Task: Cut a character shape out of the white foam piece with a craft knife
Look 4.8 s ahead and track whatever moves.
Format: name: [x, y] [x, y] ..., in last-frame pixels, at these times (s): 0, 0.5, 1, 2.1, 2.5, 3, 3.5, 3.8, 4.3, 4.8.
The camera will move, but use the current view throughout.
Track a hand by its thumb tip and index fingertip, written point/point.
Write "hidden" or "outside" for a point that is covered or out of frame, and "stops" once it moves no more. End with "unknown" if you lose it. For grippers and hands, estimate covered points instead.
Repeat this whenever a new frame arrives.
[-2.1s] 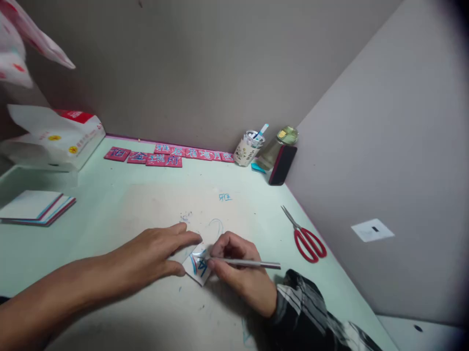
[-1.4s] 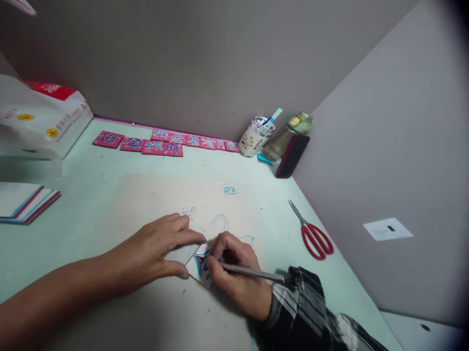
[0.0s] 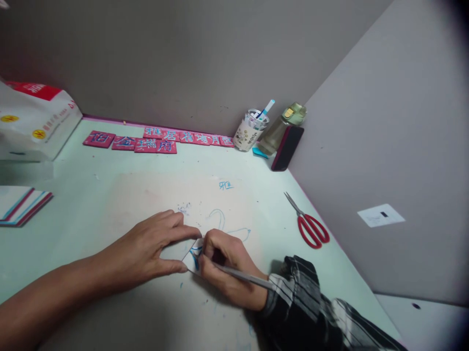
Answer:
silver craft knife: [235, 274] [237, 276] [239, 278] [250, 269] [250, 264] [253, 267] [258, 267] [255, 267] [255, 275] [256, 276]
left hand: [187, 264]/[197, 240] [185, 263]/[198, 237] [186, 261]/[197, 236] [193, 277]/[182, 253] [187, 266]/[208, 231] [190, 263]/[206, 242] [196, 262]/[203, 239] stops
right hand: [204, 262]/[214, 265] [206, 265]/[216, 266] [209, 269]/[220, 272] [220, 266]/[234, 271] [220, 268]/[235, 269] [222, 263]/[234, 267] [230, 251]/[240, 261] [228, 250]/[238, 261] [227, 255]/[236, 265] [225, 257]/[235, 267]

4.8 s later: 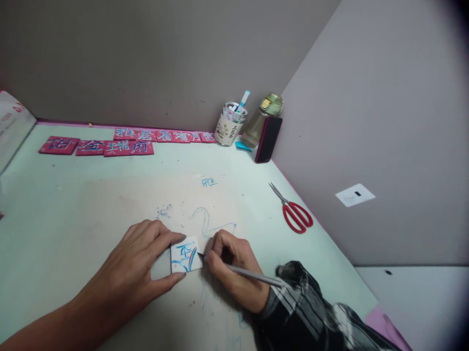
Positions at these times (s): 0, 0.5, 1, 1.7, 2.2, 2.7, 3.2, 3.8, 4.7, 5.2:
silver craft knife: [240, 270] [240, 272] [239, 274] [237, 277] [238, 280] [238, 281] [237, 276] [239, 276] [229, 264] [226, 271]
left hand: [179, 264]/[184, 241] [181, 264]/[184, 241] [182, 265]/[184, 241] [181, 265]/[183, 240] [181, 265]/[183, 242] [190, 269]/[199, 255] [143, 295]/[140, 315] [168, 263]/[186, 243] [174, 265]/[189, 241] [175, 262]/[191, 241]
right hand: [210, 256]/[220, 264] [207, 259]/[219, 266] [207, 262]/[218, 268] [205, 269]/[220, 273] [208, 275]/[222, 278] [208, 276]/[221, 280] [208, 273]/[222, 276] [205, 290]/[224, 281] [196, 265]/[209, 263] [192, 266]/[205, 269]

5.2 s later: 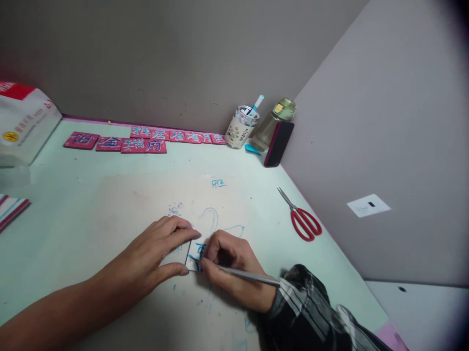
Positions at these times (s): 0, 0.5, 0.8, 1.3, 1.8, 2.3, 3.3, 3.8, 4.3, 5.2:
silver craft knife: [235, 272] [234, 274] [235, 278] [235, 283] [237, 287] [238, 289] [243, 296] [245, 297] [245, 306] [255, 267]
left hand: [184, 260]/[200, 240] [183, 260]/[200, 241] [184, 259]/[200, 240] [184, 259]/[199, 239] [185, 259]/[199, 238] [184, 261]/[198, 240] [187, 260]/[197, 240] [185, 260]/[197, 239] [188, 262]/[191, 242] [195, 273]/[193, 238]
right hand: [202, 265]/[215, 268] [200, 265]/[210, 268] [202, 265]/[212, 269] [204, 267]/[215, 271] [207, 268]/[217, 272] [210, 271]/[218, 274] [211, 278]/[223, 280] [212, 278]/[225, 283] [215, 286]/[224, 291] [223, 252]/[236, 260]

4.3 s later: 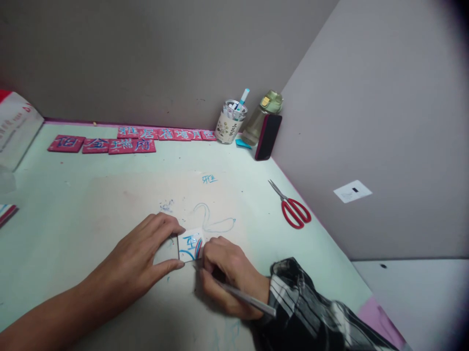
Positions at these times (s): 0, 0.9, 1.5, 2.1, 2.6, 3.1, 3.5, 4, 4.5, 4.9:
silver craft knife: [234, 291] [244, 255] [241, 255] [240, 254] [239, 254] [239, 255] [239, 256] [240, 255] [242, 255] [240, 265]
left hand: [182, 256]/[184, 236] [189, 265]/[186, 233] [189, 262]/[184, 234] [188, 262]/[184, 234] [190, 261]/[185, 233] [190, 262]/[184, 235] [189, 262]/[185, 235] stops
right hand: [206, 275]/[215, 278] [214, 244]/[226, 250] [213, 239]/[222, 248] [211, 242]/[220, 248] [211, 243]/[221, 249] [210, 247]/[221, 251] [211, 251]/[223, 253] [213, 254]/[224, 255] [215, 259]/[227, 256] [213, 273]/[229, 271]

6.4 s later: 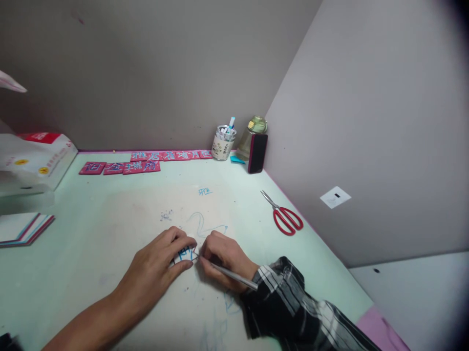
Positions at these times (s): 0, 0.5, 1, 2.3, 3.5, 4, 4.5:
silver craft knife: [226, 271] [225, 271] [225, 259] [229, 243] [213, 276] [221, 263] [213, 267]
white foam square with blue character: [185, 253] [187, 256] [190, 253] [183, 259] [190, 273] [198, 259] [192, 258]
left hand: [186, 257]/[195, 249] [187, 251]/[193, 256] [186, 251]/[189, 258] [174, 267]/[177, 274] [169, 281]/[180, 288] [148, 270]/[145, 282] [148, 244]/[146, 244]
right hand: [203, 260]/[211, 266] [201, 262]/[211, 267] [203, 259]/[212, 260] [201, 245]/[204, 237] [187, 296]/[179, 259] [198, 277]/[191, 245] [189, 281]/[183, 245]

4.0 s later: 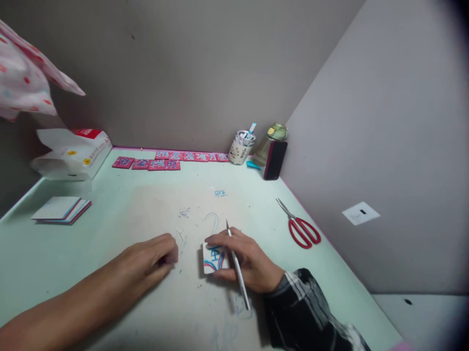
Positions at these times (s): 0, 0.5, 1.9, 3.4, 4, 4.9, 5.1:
silver craft knife: [237, 265] [229, 268] [245, 258] [243, 253] [234, 260] [247, 250] [247, 254]
white foam square with blue character: [215, 258] [210, 256] [197, 263] [199, 254] [203, 262] [195, 260] [195, 260]
left hand: [168, 261]/[165, 272] [168, 237]/[166, 237] [191, 271]/[198, 252] [193, 267]/[195, 238] [194, 267]/[202, 247] [200, 274]/[194, 244] [196, 277]/[198, 241]
right hand: [214, 276]/[209, 243] [205, 278]/[202, 243] [224, 243]/[214, 229] [214, 254]/[220, 254] [209, 262]/[215, 261] [218, 245]/[226, 249] [217, 248]/[227, 252]

